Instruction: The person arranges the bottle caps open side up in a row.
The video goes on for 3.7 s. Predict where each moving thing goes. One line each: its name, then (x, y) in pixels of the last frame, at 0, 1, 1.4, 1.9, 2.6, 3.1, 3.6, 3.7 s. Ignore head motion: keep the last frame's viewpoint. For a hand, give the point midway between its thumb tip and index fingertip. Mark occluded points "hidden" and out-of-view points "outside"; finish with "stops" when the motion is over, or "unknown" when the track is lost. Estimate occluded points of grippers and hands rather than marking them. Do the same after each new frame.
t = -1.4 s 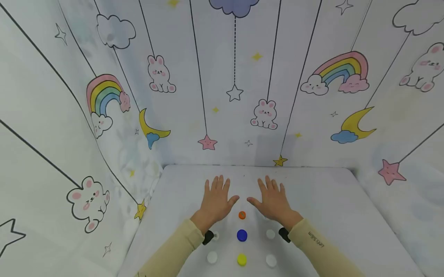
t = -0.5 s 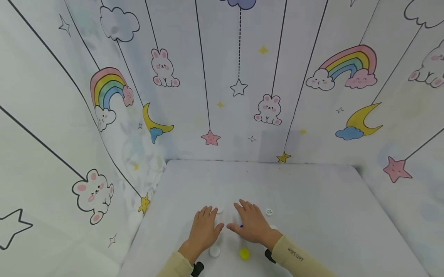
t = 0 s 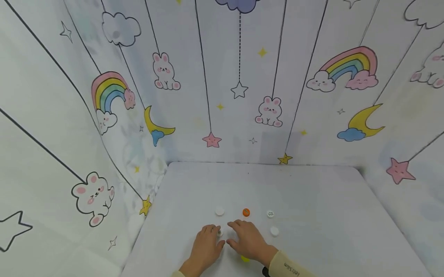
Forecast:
white bottle cap: (216, 254) (216, 254) (217, 254) (217, 253) (215, 244) stops
left hand: (224, 236) (217, 259) (218, 260) (218, 259) (216, 250) (217, 246) (217, 249) (217, 250)
right hand: (229, 234) (223, 261) (222, 261) (221, 258) (218, 247) stops

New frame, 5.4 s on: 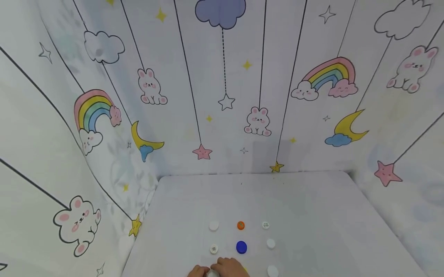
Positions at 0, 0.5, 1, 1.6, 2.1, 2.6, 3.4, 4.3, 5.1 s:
yellow bottle cap: (246, 270) (246, 270) (246, 270) (246, 270) (246, 270) (246, 270) (244, 272) (246, 264) (245, 256)
right hand: outside outside outside (238, 275) unknown

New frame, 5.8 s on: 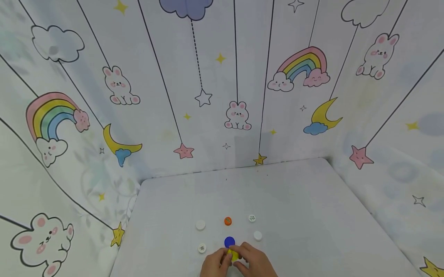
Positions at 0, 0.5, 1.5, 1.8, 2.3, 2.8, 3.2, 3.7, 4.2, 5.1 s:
yellow bottle cap: (234, 255) (234, 257) (233, 269) (234, 270) (234, 270) (234, 270) hidden hidden hidden hidden
left hand: (235, 259) (234, 261) outside outside outside outside (250, 275) (259, 272) outside (257, 271)
right hand: (232, 260) (232, 262) outside outside outside (238, 276) (246, 271) (258, 268) (267, 269) (264, 271)

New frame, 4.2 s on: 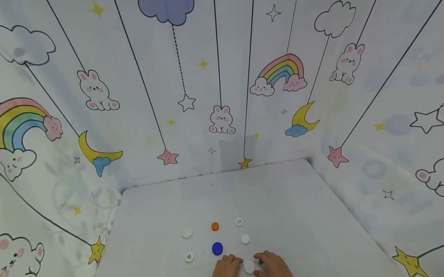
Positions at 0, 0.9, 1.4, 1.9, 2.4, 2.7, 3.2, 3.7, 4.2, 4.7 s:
white bottle cap: (249, 266) (249, 265) (248, 265) (250, 259) (250, 256) (251, 253) (249, 255) stops
left hand: outside (246, 275) (248, 274) (250, 268) (250, 264) (250, 261) (249, 259) (249, 259) (246, 262) (247, 262)
right hand: (256, 271) (253, 273) (253, 273) (253, 267) (253, 260) (253, 258) (252, 258) (249, 256) (247, 259) (247, 259)

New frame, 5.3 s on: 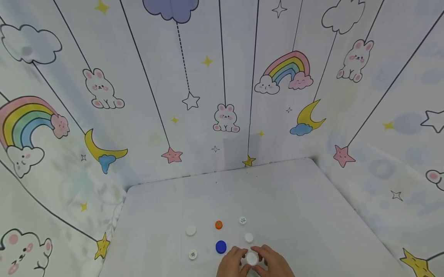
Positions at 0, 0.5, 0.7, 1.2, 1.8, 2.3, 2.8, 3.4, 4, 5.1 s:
white bottle cap: (252, 258) (252, 265) (253, 266) stops
left hand: (252, 264) (252, 272) (252, 273) (253, 276) (248, 271) (243, 251) (244, 241) (247, 244) (249, 243) (250, 237)
right hand: (252, 262) (254, 275) outside outside (255, 269) (259, 251) (255, 240) (253, 243) (251, 243) (252, 237)

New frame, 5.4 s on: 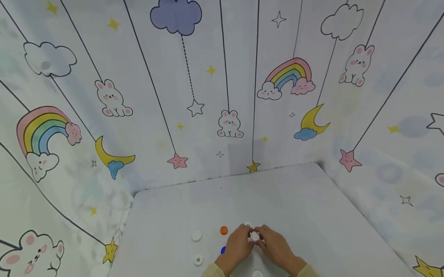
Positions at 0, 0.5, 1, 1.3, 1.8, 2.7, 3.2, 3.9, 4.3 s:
small white bottle cap: (255, 235) (255, 234) (254, 232) (256, 234) (255, 234) (256, 234) (256, 240) (255, 248) (256, 249)
left hand: (255, 239) (256, 237) (257, 235) (258, 235) (255, 232) (255, 237) (256, 242) (254, 251) (254, 251)
right hand: (256, 239) (256, 238) (257, 234) (257, 234) (254, 237) (257, 238) (258, 243) (258, 251) (258, 252)

